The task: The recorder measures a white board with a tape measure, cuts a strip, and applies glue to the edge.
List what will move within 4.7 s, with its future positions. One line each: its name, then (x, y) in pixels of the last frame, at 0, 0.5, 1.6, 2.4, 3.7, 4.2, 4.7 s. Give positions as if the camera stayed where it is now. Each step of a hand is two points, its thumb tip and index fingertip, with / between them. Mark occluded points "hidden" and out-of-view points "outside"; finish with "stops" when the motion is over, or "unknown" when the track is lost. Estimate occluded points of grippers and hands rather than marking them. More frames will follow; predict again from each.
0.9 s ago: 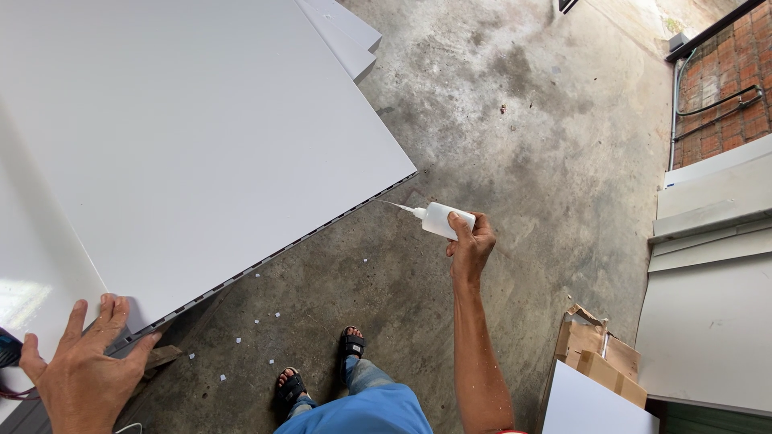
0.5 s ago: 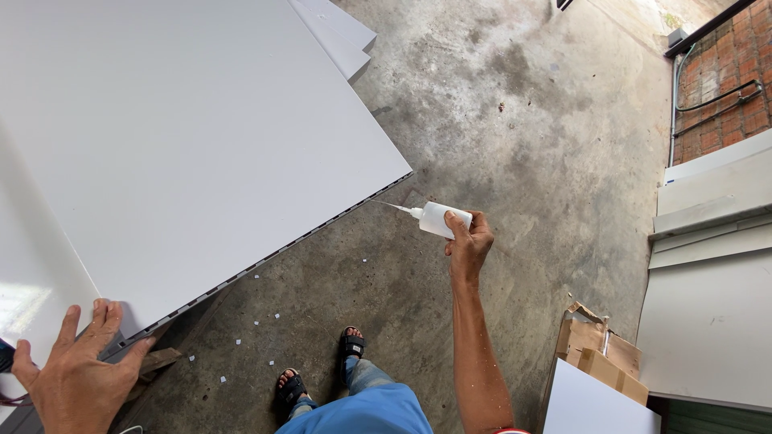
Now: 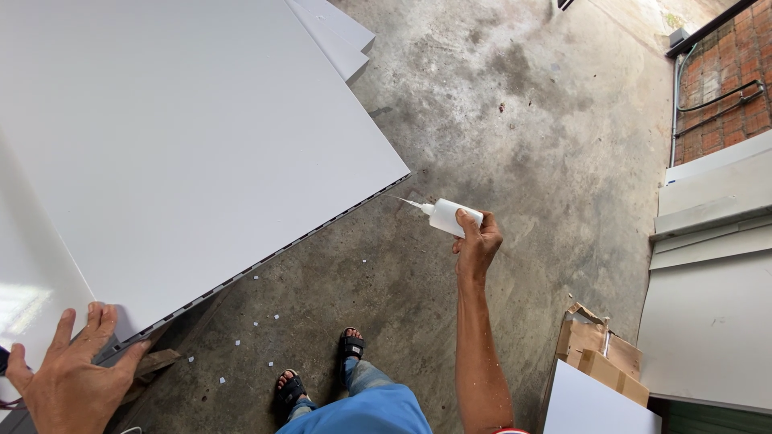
white plastic glue bottle: (452, 218) (455, 218) (458, 212) (469, 208) (466, 199) stops
left hand: (137, 355)/(107, 325) (132, 359)/(101, 327) (130, 356)/(98, 322) (125, 353)/(94, 322) (310, 248)/(287, 171) stops
right hand: (463, 211)/(465, 214) (465, 210)/(468, 213) (470, 206)/(470, 209) (480, 200)/(480, 206) (478, 189)/(474, 194) stops

